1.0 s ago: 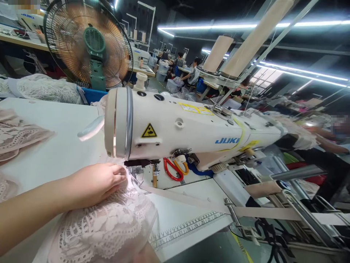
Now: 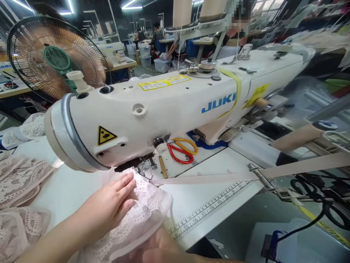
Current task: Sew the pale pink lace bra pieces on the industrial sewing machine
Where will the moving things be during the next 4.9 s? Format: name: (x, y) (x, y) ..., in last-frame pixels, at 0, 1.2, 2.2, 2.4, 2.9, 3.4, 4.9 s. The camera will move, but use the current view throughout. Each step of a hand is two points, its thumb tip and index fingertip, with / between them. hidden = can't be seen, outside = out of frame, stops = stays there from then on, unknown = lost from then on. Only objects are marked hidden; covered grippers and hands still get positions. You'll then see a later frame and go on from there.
pale pink lace bra piece: (134, 216) (123, 203) (93, 221) (91, 215) (94, 219) (90, 201) (83, 183)
left hand: (133, 199)/(136, 182) (127, 181)/(128, 170) (88, 197)/(107, 185) (132, 215)/(141, 199) (135, 231)/(146, 214) (129, 210)/(141, 199) (121, 177)/(130, 172)
right hand: outside outside/(123, 239) (153, 211)/(141, 195) (148, 213)/(146, 204) (155, 226)/(146, 217) (144, 217)/(144, 200) (143, 198)/(147, 192)

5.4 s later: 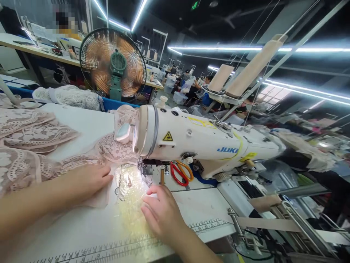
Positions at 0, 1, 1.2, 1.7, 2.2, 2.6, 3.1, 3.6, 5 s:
pale pink lace bra piece: (90, 162) (111, 197) (114, 202) (114, 204) (114, 199) (115, 201) (117, 196) (116, 195) (123, 188)
left hand: (97, 182)/(102, 186) (115, 185)/(133, 177) (124, 187)/(128, 187) (132, 178)/(126, 176) (124, 179)/(127, 185) (125, 183)/(130, 182) (129, 176)/(132, 177) (129, 174)/(131, 177) (109, 209)/(121, 169)
right hand: (145, 206)/(143, 206) (137, 210)/(146, 219) (138, 214)/(148, 221) (137, 217)/(144, 224) (140, 213)/(139, 215) (143, 206)/(139, 201) (143, 200)/(140, 196) (144, 198)/(141, 196) (152, 209)/(143, 200)

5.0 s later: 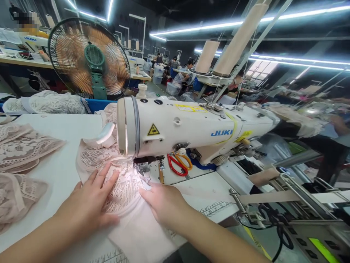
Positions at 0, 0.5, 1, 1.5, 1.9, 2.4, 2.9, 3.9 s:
pale pink lace bra piece: (121, 191) (123, 188) (123, 188) (126, 188) (118, 172) (115, 159) (112, 155) (107, 140)
left hand: (110, 215)/(116, 172) (111, 192)/(113, 158) (112, 175)/(110, 159) (114, 163)/(115, 153) (142, 245)/(146, 225) (132, 222)/(141, 212) (127, 200)/(138, 196) (117, 182)/(136, 181)
right hand: (154, 206)/(144, 199) (153, 203)/(138, 177) (154, 204)/(139, 179) (160, 210)/(141, 184) (173, 232)/(161, 232) (160, 219)/(158, 222) (156, 203)/(155, 208) (153, 201)/(138, 179)

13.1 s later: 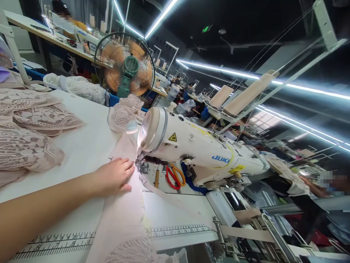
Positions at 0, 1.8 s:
pale pink lace bra piece: (125, 219) (121, 204)
left hand: (129, 186)/(133, 170) (133, 178)/(128, 185)

